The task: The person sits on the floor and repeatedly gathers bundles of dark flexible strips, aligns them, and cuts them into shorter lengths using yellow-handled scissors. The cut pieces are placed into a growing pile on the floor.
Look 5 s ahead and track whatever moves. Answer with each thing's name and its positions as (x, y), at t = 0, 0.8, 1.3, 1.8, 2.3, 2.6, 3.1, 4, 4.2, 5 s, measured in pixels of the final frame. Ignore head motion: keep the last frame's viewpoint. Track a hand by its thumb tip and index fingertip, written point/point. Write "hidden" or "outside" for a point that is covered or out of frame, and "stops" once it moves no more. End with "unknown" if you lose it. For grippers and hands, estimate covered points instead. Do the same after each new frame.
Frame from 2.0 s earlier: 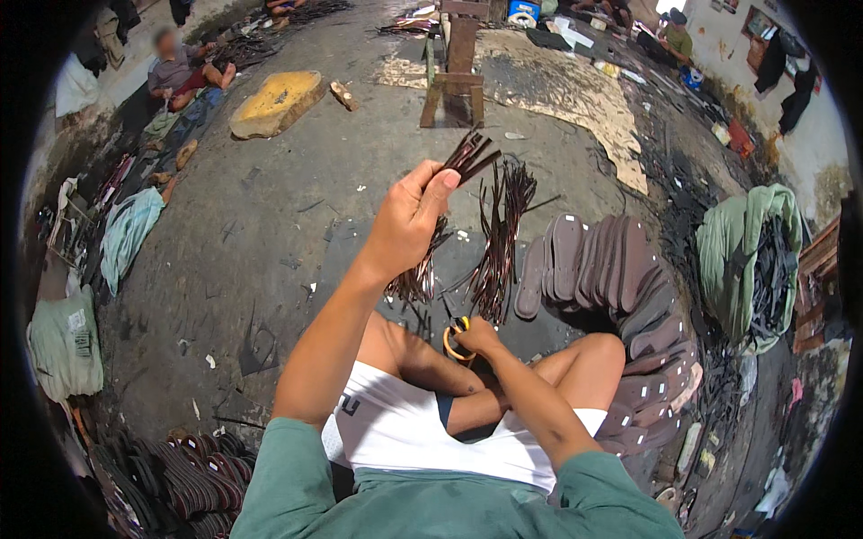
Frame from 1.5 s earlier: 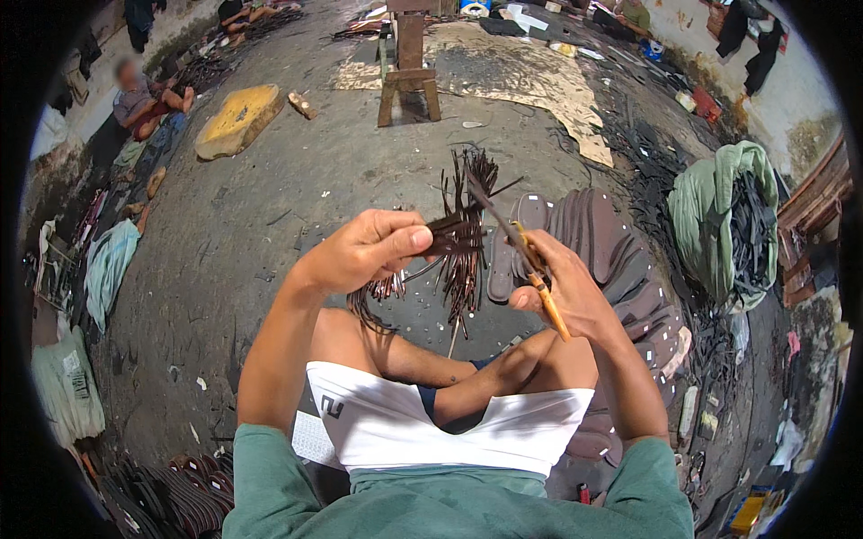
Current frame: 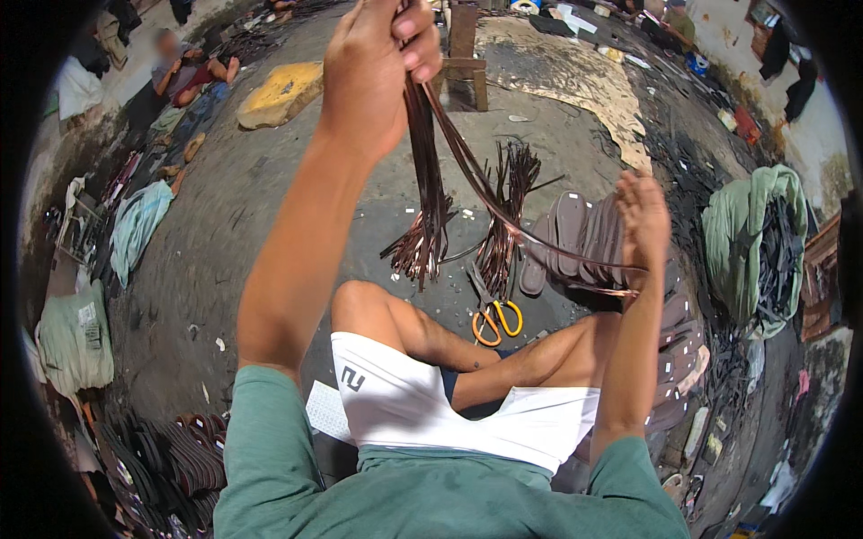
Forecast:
bundle of dark brown strips: (425, 141) (398, 197) (496, 316) (505, 302) (502, 317) (502, 327) (504, 327) (435, 246) (440, 256) (405, 279)
left hand: outside (280, 38)/(302, 45) (521, 326)/(529, 304) (520, 301)/(525, 312) (519, 308)/(527, 320) (521, 311)/(524, 324) (527, 306)/(529, 318) (413, 162)/(431, 185) (423, 194)/(441, 216) (377, 233)/(390, 241)
right hand: (641, 186)/(636, 168) (487, 325)/(492, 310) (539, 318)/(546, 302) (532, 262)/(572, 194) (526, 263)/(522, 222) (523, 278)/(517, 235) (521, 257)/(505, 237) (483, 321)/(499, 274) (473, 333)/(510, 265) (454, 329)/(451, 314)

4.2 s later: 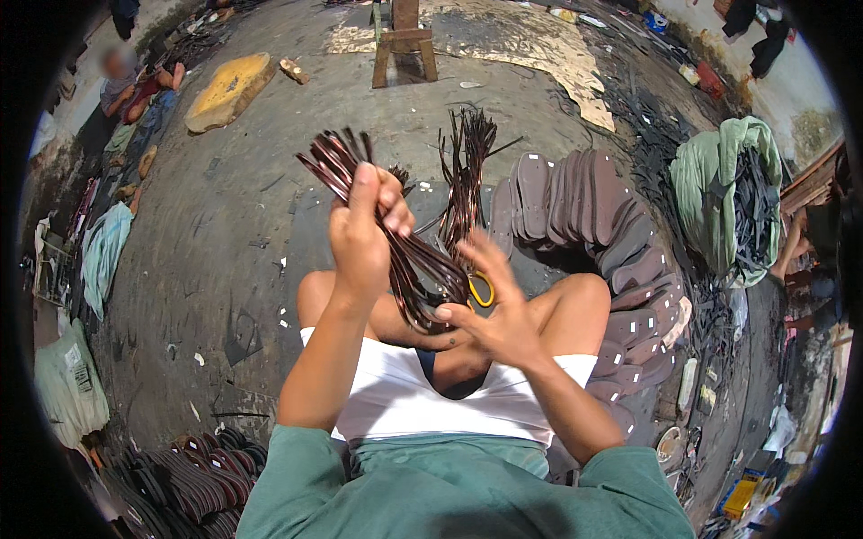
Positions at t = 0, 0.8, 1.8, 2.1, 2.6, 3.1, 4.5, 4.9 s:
yellow-handled scissors: (477, 286) (477, 286) (451, 290) (487, 304) (471, 323) (514, 321) stops
bundle of dark brown strips: (394, 236) (362, 265) (387, 224) (378, 231) (411, 234) (405, 243) (422, 229) (434, 231)
left hand: (366, 171)/(389, 192) (322, 220)/(339, 226) (375, 226)/(396, 199) (336, 240)/(394, 208) (388, 255)/(415, 215) (432, 262)/(428, 253) (451, 243)/(446, 222) (447, 245)/(451, 232)
right hand: (441, 314)/(472, 236) (422, 310)/(418, 294) (458, 297)/(474, 282) (489, 314)/(474, 316) (512, 350)/(443, 345) (548, 334)/(448, 347) (516, 340)/(457, 350) (539, 321)/(446, 345)

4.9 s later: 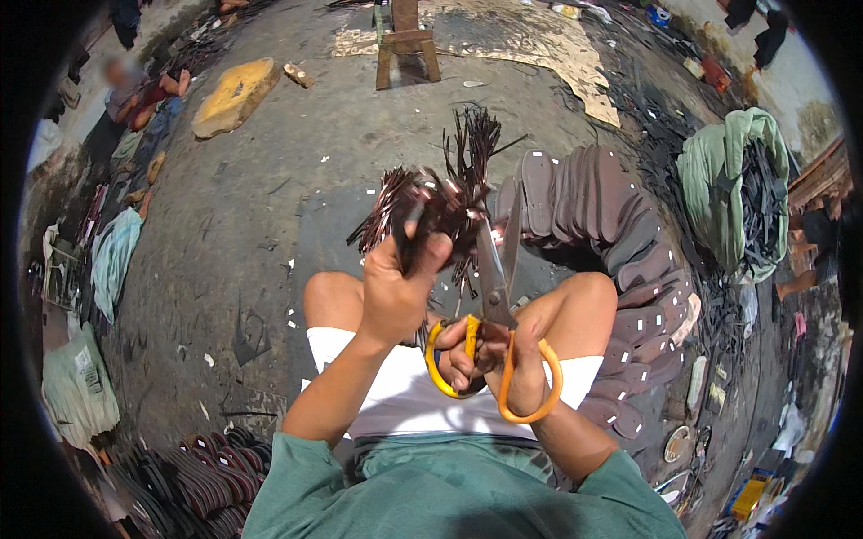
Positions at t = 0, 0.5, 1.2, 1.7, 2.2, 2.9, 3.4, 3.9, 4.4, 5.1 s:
yellow-handled scissors: (495, 313) (511, 306) (502, 314) (509, 292) (517, 299) (496, 327) (509, 302) (512, 298) (501, 327) (502, 295)
bundle of dark brown strips: (431, 229) (438, 229) (440, 226) (456, 251) (459, 250) (435, 226) (463, 264) (462, 272) (441, 239) (460, 275)
left hand: (444, 243)/(449, 230) (444, 238)/(449, 232) (448, 238)/(450, 225) (460, 273)/(466, 245) (465, 269)/(468, 247) (442, 243)/(448, 223) (458, 285)/(469, 253) (450, 285)/(478, 239) (446, 240)/(456, 214) (453, 292)/(480, 247)
right hand: (537, 318)/(446, 343) (555, 320)/(472, 351) (520, 322)/(463, 337) (560, 294)/(469, 331) (560, 314)/(483, 336) (527, 342)/(474, 363) (534, 310)/(486, 344) (542, 299)/(488, 332) (524, 338)/(488, 365) (535, 294)/(480, 334)

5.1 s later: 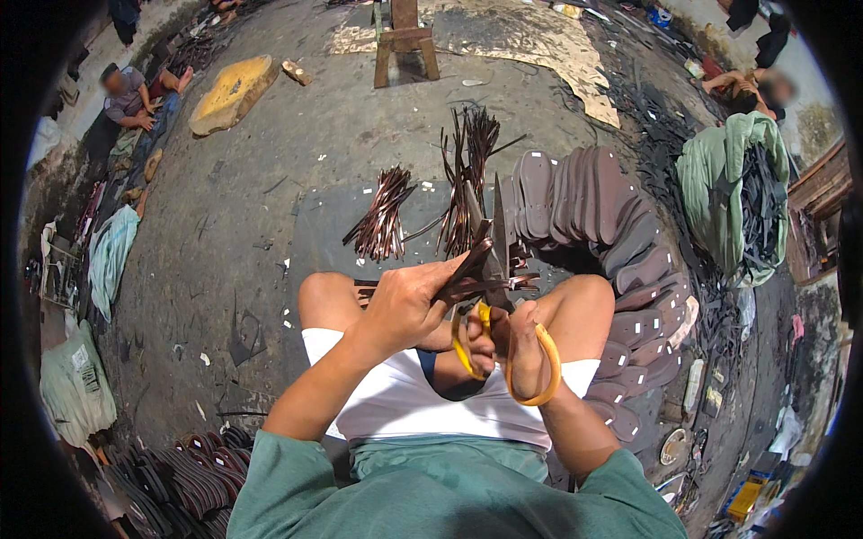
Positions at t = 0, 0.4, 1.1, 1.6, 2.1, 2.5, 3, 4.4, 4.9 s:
yellow-handled scissors: (499, 300) (506, 287) (441, 273) stops
bundle of dark brown strips: (456, 280) (451, 267) (387, 208) (387, 195) (380, 210) stops
bundle of dark brown strips: hidden hidden hidden (481, 200) (495, 191) (508, 183) (516, 196) (465, 226) (477, 235)
left hand: (449, 296)/(477, 251) (458, 271)/(464, 237) (401, 213)/(380, 194) (408, 202)/(385, 181) (478, 209)/(469, 208) (492, 219)/(472, 188) (475, 192)/(487, 196) (481, 233)/(495, 227) (481, 245)/(494, 249)
right hand: (532, 300)/(476, 340) (544, 283)/(477, 317) (444, 247)/(458, 235) (475, 195)/(487, 199) (496, 167)/(503, 179) (509, 162)/(508, 173) (523, 172)/(510, 182) (495, 223)/(500, 197) (555, 160)/(569, 110)

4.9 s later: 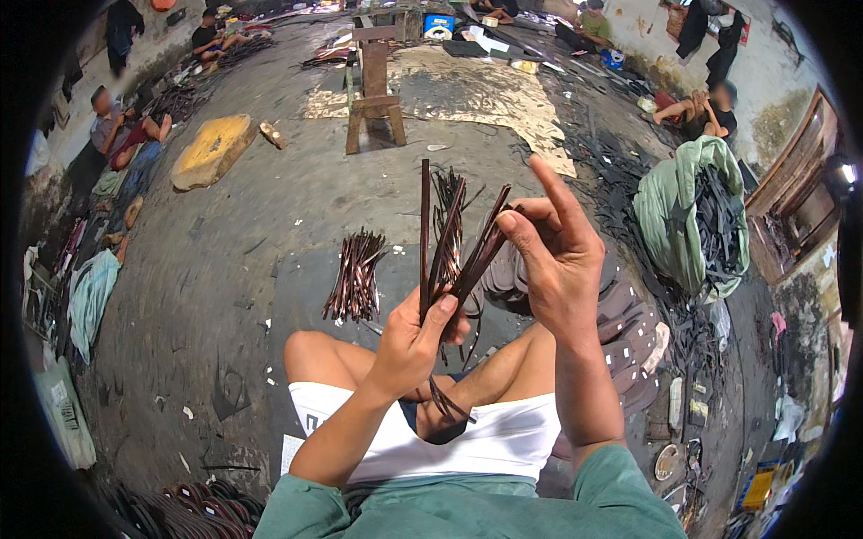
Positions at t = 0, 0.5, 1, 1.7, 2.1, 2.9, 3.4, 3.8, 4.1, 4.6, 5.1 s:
bundle of dark brown strips: (446, 290) (445, 281) (450, 283) (470, 293) (471, 294) (466, 297) (475, 304) (481, 280) (467, 231) (464, 197) (440, 174)
left hand: (450, 298)/(461, 301) (457, 285)/(471, 285) (472, 295)/(487, 297) (471, 320)/(489, 310) (471, 326)/(488, 318) (468, 324)/(480, 325) (476, 335)/(489, 318) (494, 224)/(520, 248) (481, 141)/(498, 164) (499, 59)/(501, 84) outside
right hand: (505, 223)/(515, 180) (482, 271)/(470, 250) (491, 287)/(478, 271) (542, 240)/(533, 203) (531, 247)/(521, 206) (515, 238)/(507, 199) (529, 242)/(522, 224) (522, 221)/(512, 202) (501, 233)/(537, 189) (464, 208)/(476, 187) (449, 297)/(452, 286)

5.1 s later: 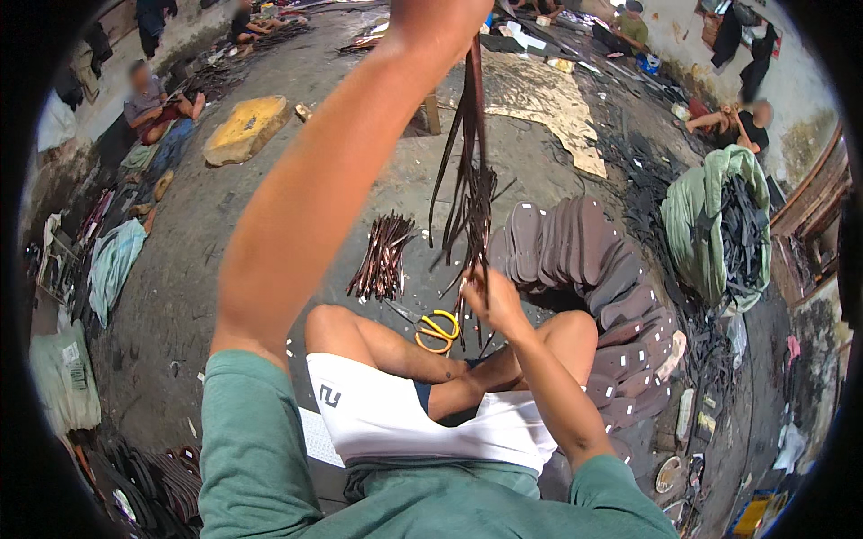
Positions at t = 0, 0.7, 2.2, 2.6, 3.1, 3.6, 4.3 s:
bundle of dark brown strips: (473, 155) (411, 174) (461, 340) (459, 343) (403, 280) (390, 289) (374, 307)
left hand: outside outside (477, 317)/(490, 327) (469, 302)/(480, 317) (355, 202)/(381, 211) (357, 234)/(387, 244) (322, 271)/(320, 264)
right hand: (474, 280)/(478, 270) (452, 301)/(449, 277) (495, 282)/(476, 265) (475, 305)/(476, 250) (448, 348)/(466, 305) (413, 359)/(413, 332) (435, 341)/(433, 325)

